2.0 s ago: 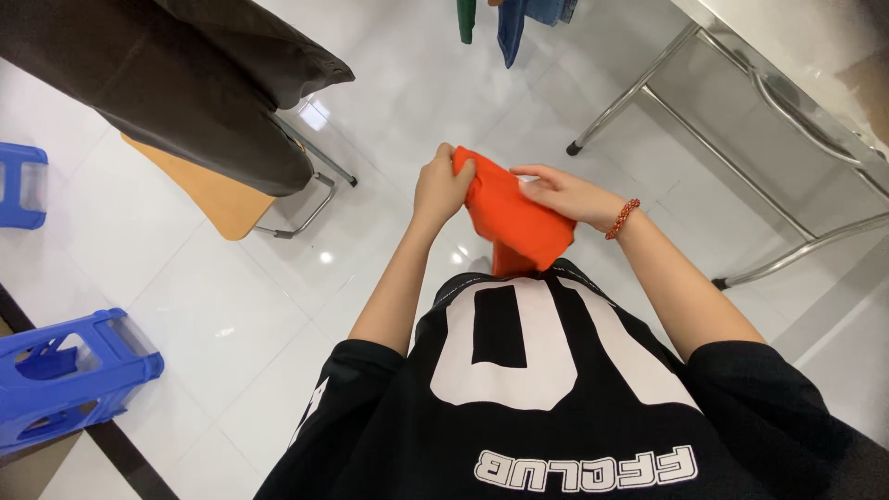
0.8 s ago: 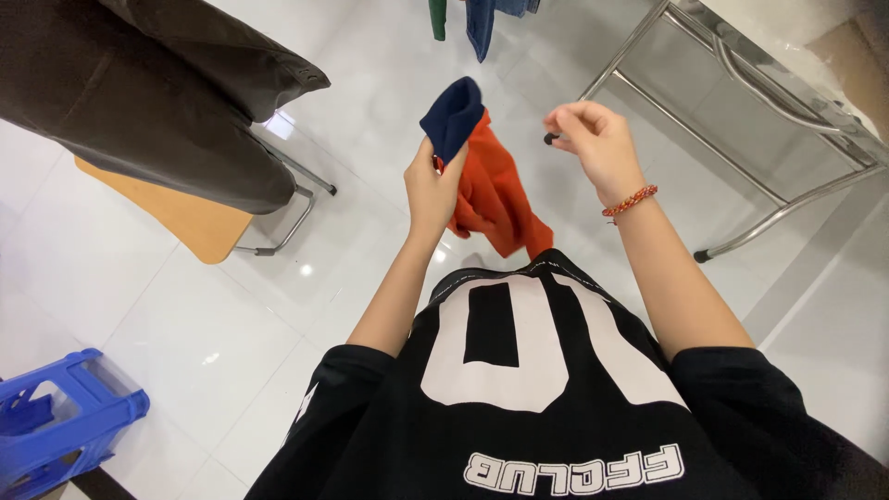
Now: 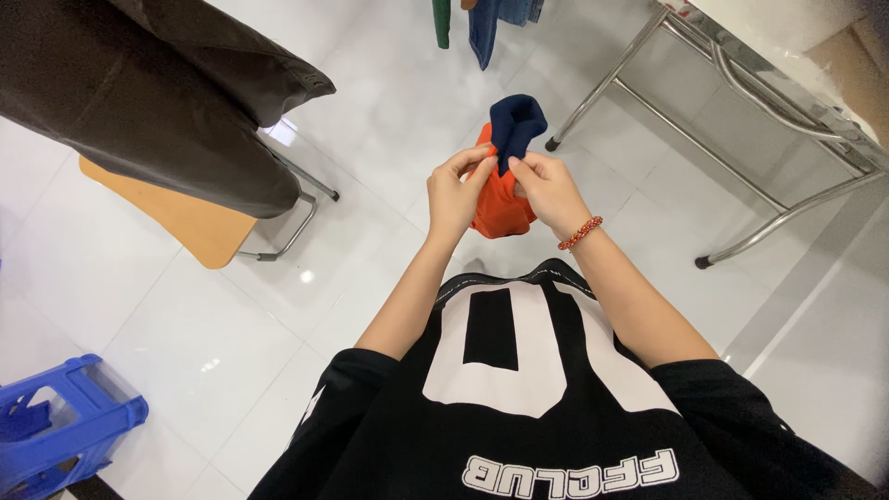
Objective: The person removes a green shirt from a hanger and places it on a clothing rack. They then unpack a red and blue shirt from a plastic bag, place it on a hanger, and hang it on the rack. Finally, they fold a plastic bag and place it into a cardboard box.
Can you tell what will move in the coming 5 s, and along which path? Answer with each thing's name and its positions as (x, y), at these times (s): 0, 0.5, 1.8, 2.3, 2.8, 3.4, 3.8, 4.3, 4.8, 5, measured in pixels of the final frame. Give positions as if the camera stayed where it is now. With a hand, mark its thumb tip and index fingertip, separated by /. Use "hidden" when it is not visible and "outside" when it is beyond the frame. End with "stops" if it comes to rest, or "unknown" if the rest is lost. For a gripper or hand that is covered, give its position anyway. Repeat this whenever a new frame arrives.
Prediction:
orange polo shirt with navy collar: (506, 174) (481, 137) (375, 5) outside (379, 3) outside outside outside (491, 61) (499, 92)
left hand: (493, 157)/(491, 147) (373, 98)/(383, 96) outside outside outside outside outside outside outside (473, 8)/(484, 28)
right hand: (516, 162)/(509, 177) (589, 87)/(576, 72) unknown

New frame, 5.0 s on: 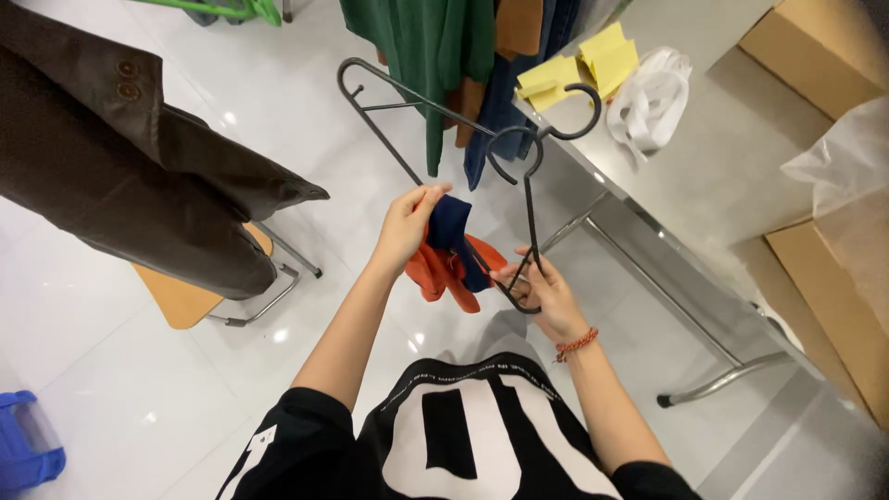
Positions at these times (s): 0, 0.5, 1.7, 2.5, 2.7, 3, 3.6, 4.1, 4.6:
orange polo shirt with navy collar: (447, 258) (427, 293) (439, 297) (444, 275) (461, 263) (471, 258) (486, 261) (484, 253) (483, 273)
black plastic hanger: (472, 164) (477, 210) (512, 280) (488, 221) (510, 212) (530, 219) (547, 207) (518, 214) (482, 226)
left hand: (433, 190)/(441, 205) (452, 234)/(443, 251) (430, 274)/(436, 284) (345, 253)/(355, 279) (359, 248)/(371, 267) (383, 237)/(393, 252) (401, 260)/(410, 237) (398, 242)/(403, 233) (424, 253)/(429, 230)
right hand: (533, 263)/(518, 249) (561, 195)/(517, 201) (526, 216)/(541, 235) (540, 176)/(544, 196) (566, 162)/(568, 191) (579, 171)/(575, 205) (604, 157)/(591, 191) (545, 163)/(542, 199) (470, 203)/(474, 206)

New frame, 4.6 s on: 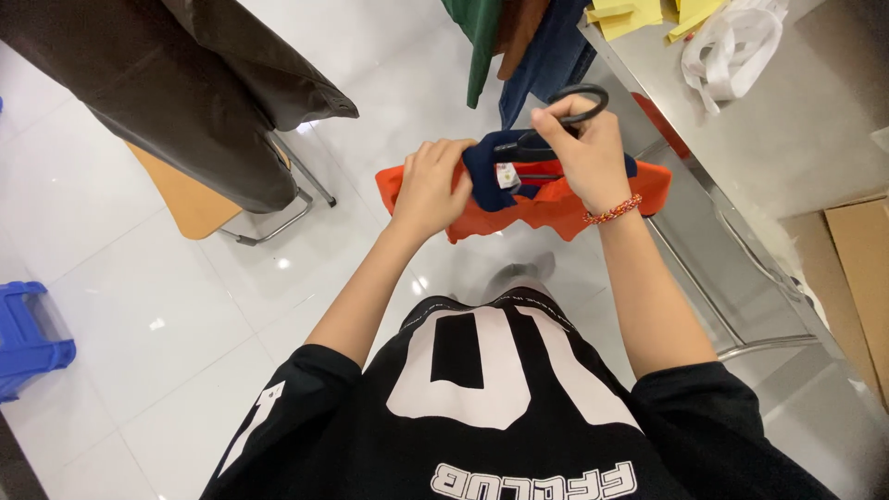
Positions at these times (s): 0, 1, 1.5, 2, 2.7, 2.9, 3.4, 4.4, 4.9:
orange polo shirt with navy collar: (528, 197) (438, 239) (454, 227) (448, 214) (448, 205) (467, 191) (564, 129) outside outside
black plastic hanger: (539, 143) (429, 193) (437, 185) (407, 178) (419, 138) (457, 87) outside outside outside
left hand: (464, 171)/(474, 147) (374, 174)/(361, 182) (380, 197)/(365, 200) (361, 176)/(350, 191) (359, 136)/(345, 144) (384, 92)/(374, 94) outside outside outside
right hand: (531, 114)/(533, 119) (529, 242)/(528, 252) (557, 191)/(559, 194) (568, 196)/(583, 199) (590, 150)/(570, 138) (566, 165)/(542, 168) (657, 77)/(627, 34) outside outside

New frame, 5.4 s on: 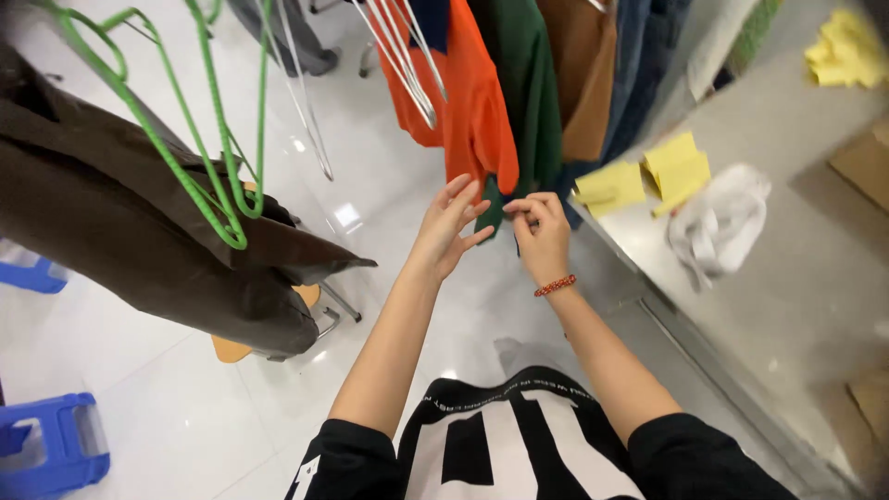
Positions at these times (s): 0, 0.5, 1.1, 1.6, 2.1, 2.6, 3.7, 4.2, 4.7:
open cardboard box: (872, 410) (872, 410) (872, 410) (872, 410) outside outside stops
left hand: (478, 181)/(465, 180) (589, 359)/(597, 351) outside outside outside outside outside/(878, 369) (829, 385)/(801, 368) (866, 362)/(842, 367)
right hand: (522, 214)/(508, 209) (656, 448)/(660, 431) outside outside outside outside outside outside outside

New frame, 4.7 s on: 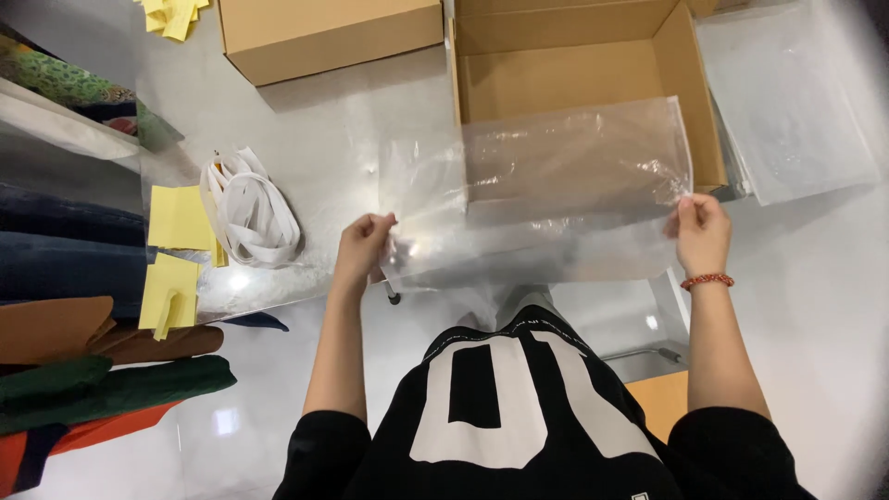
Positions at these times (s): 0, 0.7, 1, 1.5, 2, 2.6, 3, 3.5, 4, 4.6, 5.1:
clear plastic bag: (535, 194) (539, 196) (536, 191) (521, 194) (528, 187) (527, 206) (541, 192) (515, 189) (532, 153) (522, 175) (519, 196)
left hand: (393, 216)/(394, 231) (381, 147)/(404, 160) (383, 158)/(395, 167) (344, 143)/(354, 162) (373, 173)/(382, 182) (369, 180)/(376, 179) (365, 183)/(352, 183) (655, 111)/(655, 82) outside (437, 148)/(432, 152) (430, 130)/(432, 139)
right hand: (686, 199)/(679, 202) (683, 161)/(673, 168) (684, 161)/(677, 167) (686, 168)/(677, 170) (687, 171)/(679, 172) (697, 201)/(684, 202) (703, 169)/(690, 173) (661, 143)/(648, 150) (652, 156)/(648, 164) (671, 164)/(669, 167) (574, 247)/(584, 234)

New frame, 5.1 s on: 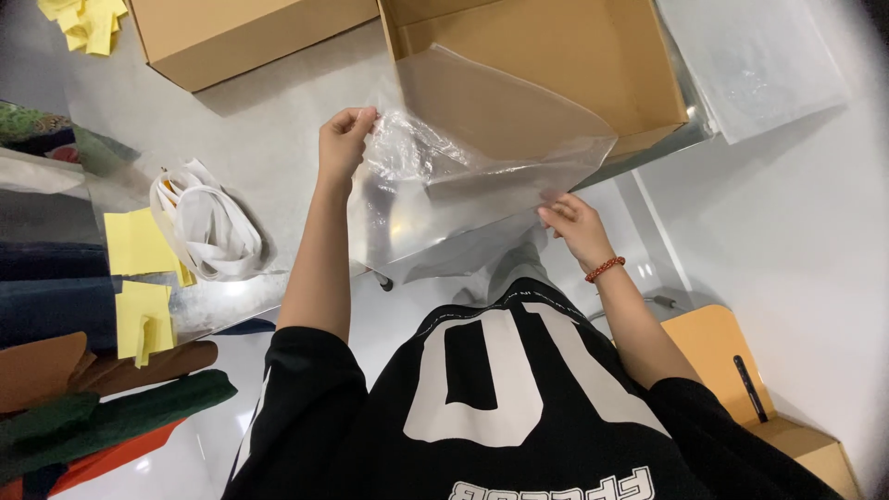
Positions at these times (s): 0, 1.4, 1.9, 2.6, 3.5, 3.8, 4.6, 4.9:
clear plastic bag: (472, 167) (507, 140) (500, 151) (512, 176) (792, 25) outside (747, 34) (758, 19)
left hand: (372, 109)/(376, 118) (369, 105)/(370, 97) (391, 179)/(387, 172) (415, 172)/(420, 153) outside outside (671, 52)/(652, 65) (671, 56)/(657, 66)
right hand: (539, 211)/(550, 196) (619, 92)/(648, 51) (616, 115)/(650, 83) (619, 178)/(617, 179) (832, 88)/(846, 81) (878, 22)/(854, 41) (791, 112)/(779, 131) (869, 21)/(863, 59)

